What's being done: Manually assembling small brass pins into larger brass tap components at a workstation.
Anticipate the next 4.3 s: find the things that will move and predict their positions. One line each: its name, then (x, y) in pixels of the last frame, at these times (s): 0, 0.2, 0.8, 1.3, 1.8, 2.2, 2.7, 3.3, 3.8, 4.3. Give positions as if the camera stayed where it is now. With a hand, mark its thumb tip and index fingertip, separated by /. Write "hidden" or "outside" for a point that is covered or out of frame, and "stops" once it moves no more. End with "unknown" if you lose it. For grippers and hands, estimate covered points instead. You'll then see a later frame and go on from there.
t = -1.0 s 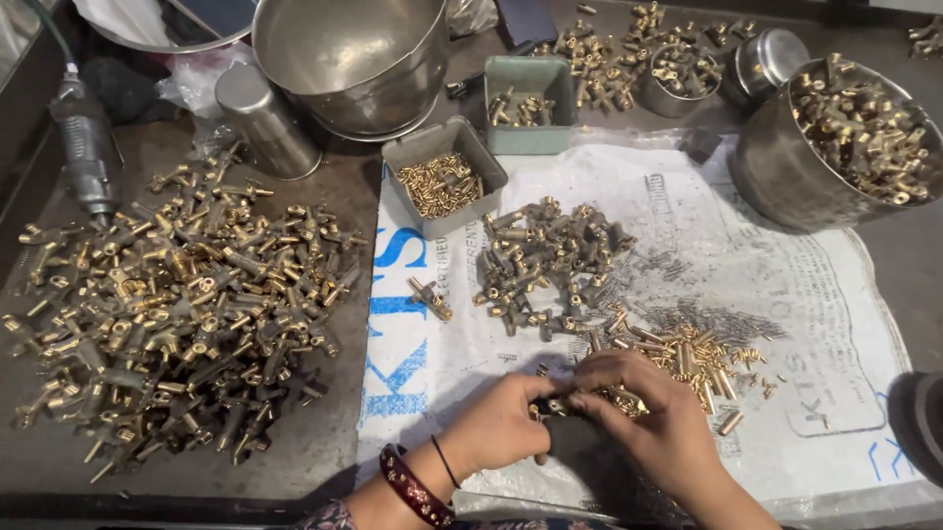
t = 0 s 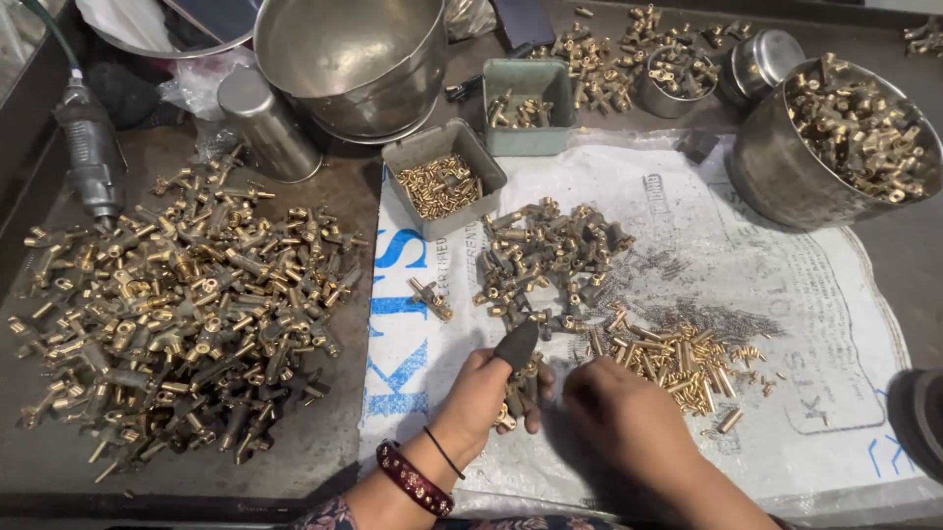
handful of brass tap components: (520, 395) (519, 396) (520, 418) hidden hidden hidden hidden hidden hidden hidden
handful of small brass pins: (599, 396) (593, 397) (590, 415) (644, 416) hidden hidden hidden hidden hidden hidden
long brass tap body: hidden hidden hidden hidden hidden hidden hidden (494, 214) (491, 255) (504, 309)
left hand: (523, 340)/(547, 379) (522, 354)/(543, 375) (547, 359)/(562, 388) (231, 268)/(188, 236) (420, 313)/(428, 287) (282, 266)/(248, 223) (504, 267)/(494, 209) (518, 295)/(524, 255) (478, 311)/(496, 267) (514, 349)/(525, 292)
right hand: (572, 405)/(573, 387) (559, 392)/(562, 372) (556, 406)/(563, 388) (602, 405)/(604, 385) (619, 405)/(621, 390) (628, 409)/(630, 391) (639, 416)/(643, 401) (620, 407)/(622, 395) (649, 428)/(650, 412) (536, 380)/(529, 363)

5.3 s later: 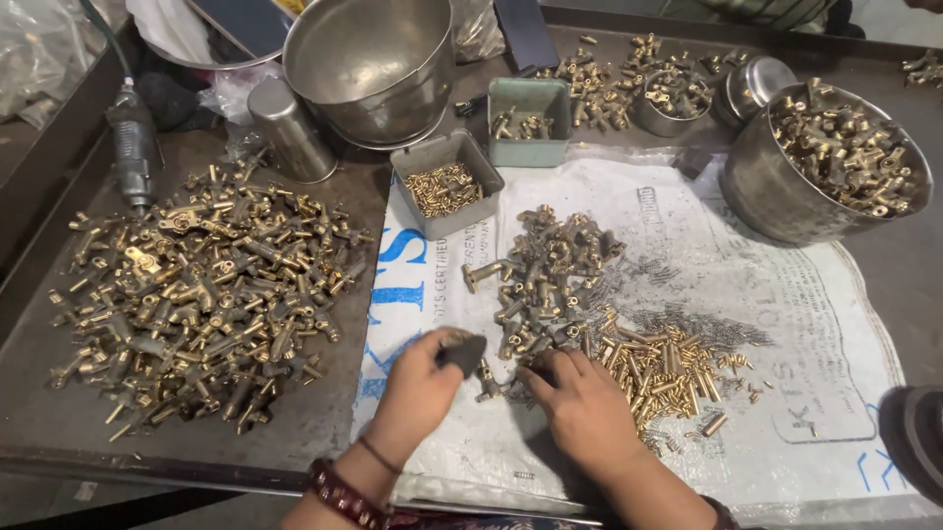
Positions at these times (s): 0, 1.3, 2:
grey brass tap body: (449, 347) (560, 419) (558, 383)
left hand: (470, 361)/(483, 344) (577, 452)/(595, 426) (573, 411)/(589, 391)
right hand: (548, 400)/(525, 371) (587, 424)/(577, 408) (709, 421)/(723, 408)

